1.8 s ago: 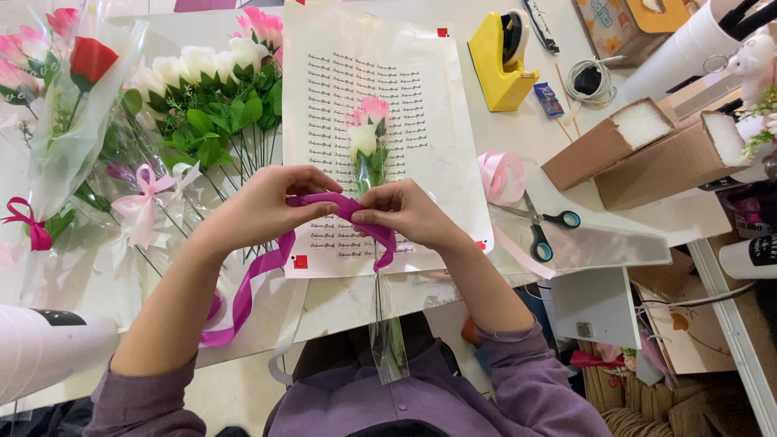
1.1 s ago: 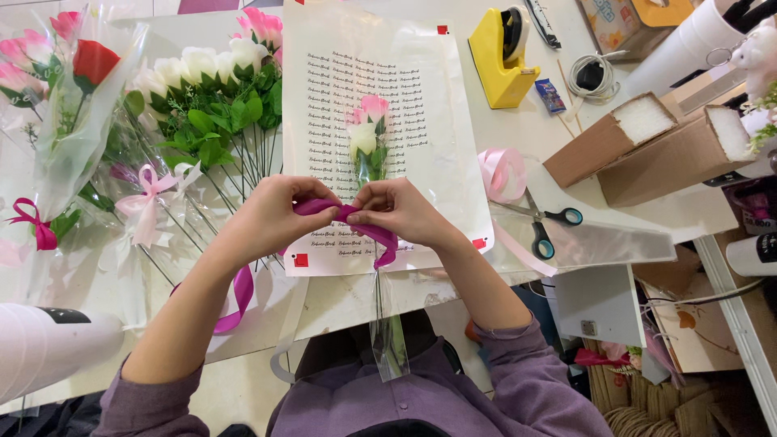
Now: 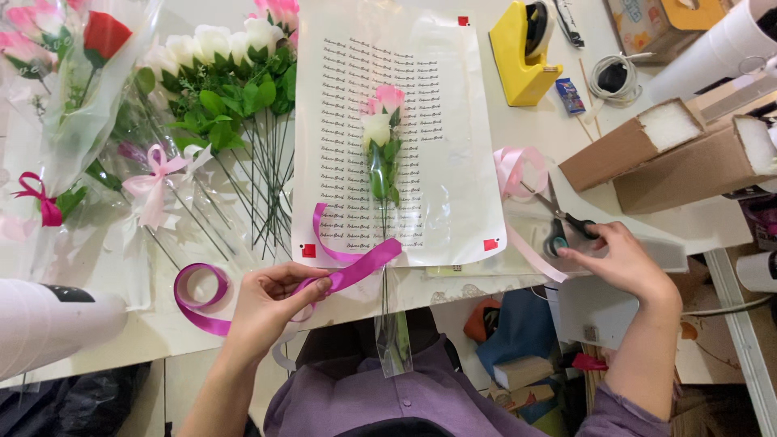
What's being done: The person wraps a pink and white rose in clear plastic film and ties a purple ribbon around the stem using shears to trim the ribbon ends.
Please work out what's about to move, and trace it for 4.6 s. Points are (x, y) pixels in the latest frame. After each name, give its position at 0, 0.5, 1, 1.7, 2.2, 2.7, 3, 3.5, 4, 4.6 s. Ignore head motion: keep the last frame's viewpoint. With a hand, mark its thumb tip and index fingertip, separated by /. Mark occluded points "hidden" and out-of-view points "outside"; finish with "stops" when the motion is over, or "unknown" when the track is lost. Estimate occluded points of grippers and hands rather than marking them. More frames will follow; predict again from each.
purple ribbon length: (370, 259) (360, 263) (359, 270) (364, 274) (366, 270) (366, 267) (366, 267) (367, 266) stops
black and teal scissors: (560, 218) (609, 255) (379, 338) (364, 332) (363, 330) (362, 328) (362, 328) (363, 327) stops
left hand: (328, 286)/(328, 277) (333, 288)/(332, 277) (340, 295)/(308, 283) (339, 300)/(302, 294) (338, 296)/(299, 294) (337, 294)/(296, 293) (336, 295)/(295, 292) (338, 294)/(297, 293) (341, 297)/(301, 293) (344, 298)/(305, 294)
right hand: (561, 253)/(586, 229) (616, 289)/(631, 278) (398, 387)/(390, 360) (359, 377)/(380, 360) (359, 375)/(383, 361) (358, 375)/(388, 362) (359, 376)/(389, 360) (358, 372)/(389, 357) (357, 369)/(385, 353) (357, 358)/(386, 345)

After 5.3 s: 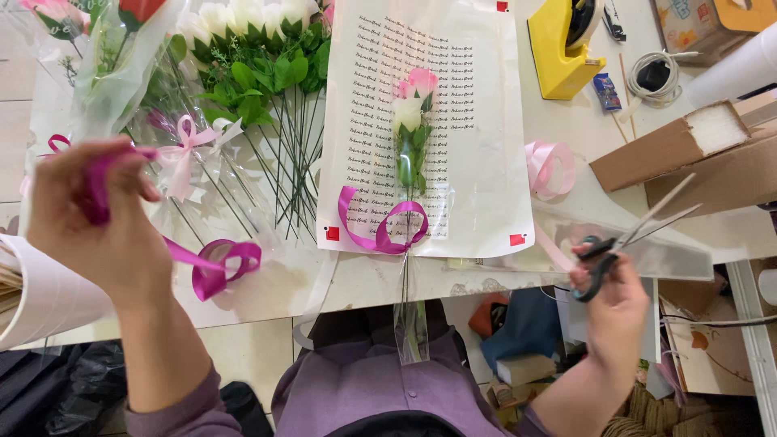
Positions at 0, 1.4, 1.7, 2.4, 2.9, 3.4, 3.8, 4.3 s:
pink and white roses in clear film: (410, 180) (408, 183) (401, 200) (410, 206) (396, 156) (385, 143) (407, 129) (415, 125)
purple ribbon length: (386, 237) (390, 245) (386, 266) (404, 278) (413, 263) (399, 257) (414, 244) (417, 232)
black and teal scissors: (616, 248) (579, 213) stops
left hand: (124, 140)/(120, 149) (385, 250)/(378, 253) (370, 272)/(369, 275) (383, 207)/(367, 180) (409, 129)/(406, 122) (387, 114)/(404, 100) (339, 121)/(399, 102) (371, 158)/(438, 158)
right hand: (573, 273)/(583, 252) (436, 221)/(433, 225) (458, 252)/(464, 257) (404, 308)/(407, 300) (406, 288)/(415, 265) (399, 265)/(397, 264) (418, 253)/(416, 248) (404, 245)/(399, 236)

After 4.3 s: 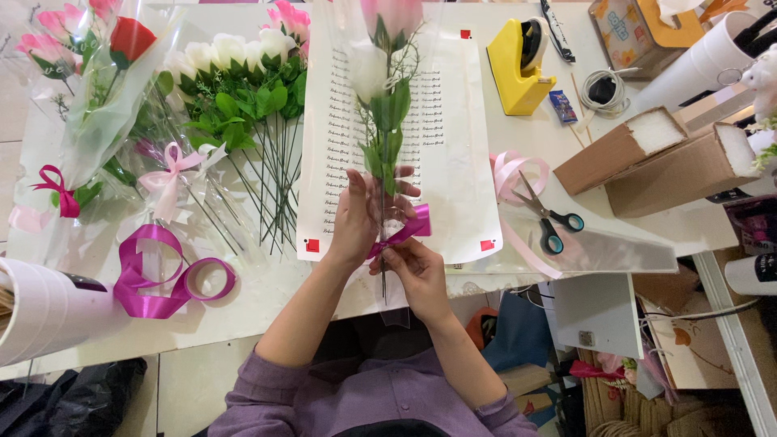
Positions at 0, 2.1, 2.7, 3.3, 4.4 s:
pink and white roses in clear film: (386, 140) (370, 154) (349, 142) (341, 159) (360, 157)
purple ribbon length: (395, 238) (403, 243) (410, 219) (409, 221) (381, 257)
right hand: (383, 251)/(378, 243) (412, 246)/(411, 246) (414, 244)/(412, 239) (414, 248)/(415, 241) (382, 263)/(379, 260)

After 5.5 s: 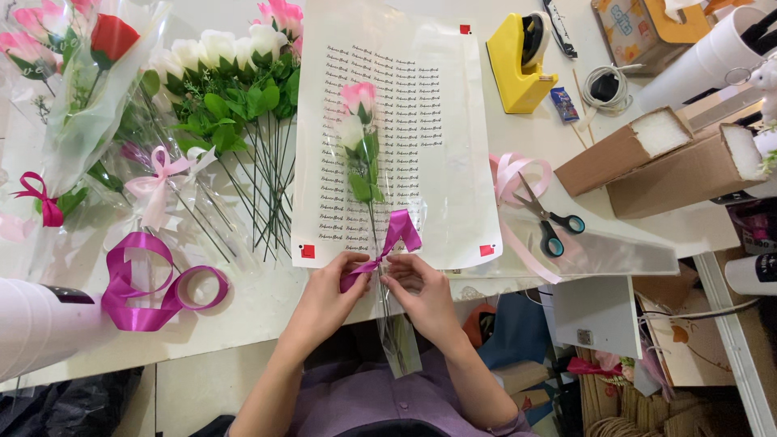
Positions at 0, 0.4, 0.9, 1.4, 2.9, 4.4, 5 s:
pink and white roses in clear film: (368, 192) (367, 195) (378, 193) (373, 173) (349, 169) (365, 188) (365, 200)
purple ribbon length: (382, 255) (384, 266) (391, 259) (385, 242) (373, 230) (384, 251) (383, 263)
left hand: (368, 277)/(371, 262) (388, 299)/(385, 289) (396, 279)/(399, 276) (392, 257)/(396, 251) (381, 252)/(384, 246) (386, 275)/(391, 266) (384, 280)/(388, 278)
right hand: (382, 279)/(388, 259) (411, 301)/(410, 286) (409, 336)/(410, 316) (403, 349)/(409, 333) (411, 346)/(418, 332) (421, 311)/(415, 292) (383, 299)/(390, 275)

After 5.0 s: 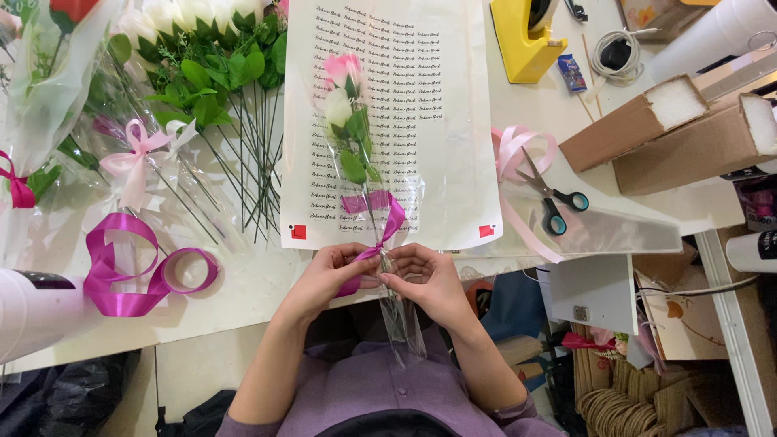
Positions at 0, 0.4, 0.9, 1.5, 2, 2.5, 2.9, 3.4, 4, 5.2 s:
pink and white roses in clear film: (361, 176) (362, 176) (363, 177) (360, 177) (358, 170) (355, 161) (363, 172) (363, 181) (366, 182) (374, 182)
purple ribbon length: (380, 243) (379, 244) (378, 242) (377, 242) (373, 234) (375, 228) (380, 240) (376, 251) stops
left hand: (381, 260)/(385, 259) (381, 260)/(380, 259) (380, 263)/(382, 248) (379, 272)/(380, 249) (378, 264)/(377, 240) (376, 256)/(376, 234) (378, 262)/(380, 242) (384, 346)/(375, 314) (375, 323)/(380, 318) (370, 318)/(378, 316)
right hand: (380, 280)/(387, 256) (379, 278)/(384, 256) (387, 254)/(384, 247) (392, 256)/(387, 251) (401, 270)/(399, 259) (406, 343)/(409, 323) (424, 298)/(412, 280) (384, 316)/(393, 289) (396, 318)/(405, 308) (388, 321)/(403, 317)

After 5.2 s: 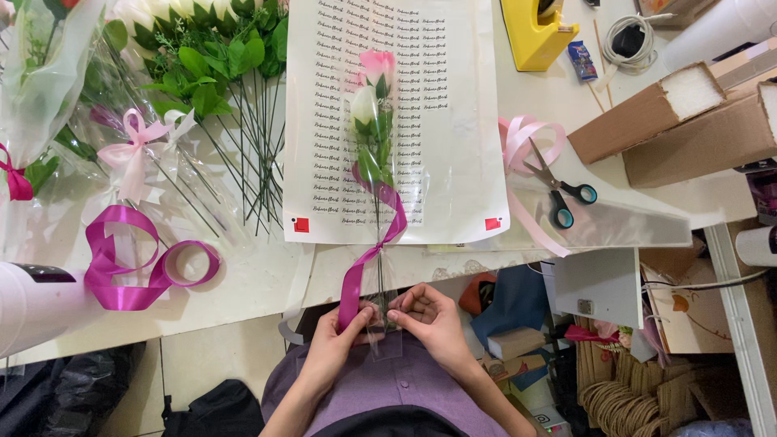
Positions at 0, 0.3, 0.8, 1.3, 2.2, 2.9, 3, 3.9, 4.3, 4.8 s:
pink and white roses in clear film: (376, 174) (378, 176) (390, 172) (393, 172) (400, 173) (399, 176) (399, 173) (407, 173) (395, 168) (391, 170)
purple ribbon length: (379, 246) (378, 245) (389, 240) (390, 239) (398, 242) (395, 239) (393, 238) (405, 235) (386, 229) (384, 235)
left hand: (372, 311)/(380, 309) (376, 318)/(379, 314) (386, 349)/(370, 318) (381, 345)/(362, 309) (389, 329)/(397, 314) (387, 330)/(386, 328) (393, 344)/(395, 331) (366, 273)/(362, 249) (364, 241)/(370, 228) (361, 246)/(363, 221)
right hand: (391, 314)/(406, 310) (400, 301)/(404, 302) (388, 292)/(420, 290) (394, 287)/(419, 286) (422, 300)/(431, 300) (391, 264)/(414, 259) (391, 261)/(414, 258) (422, 232)/(418, 219) (407, 225)/(406, 218) (403, 248)/(399, 232)

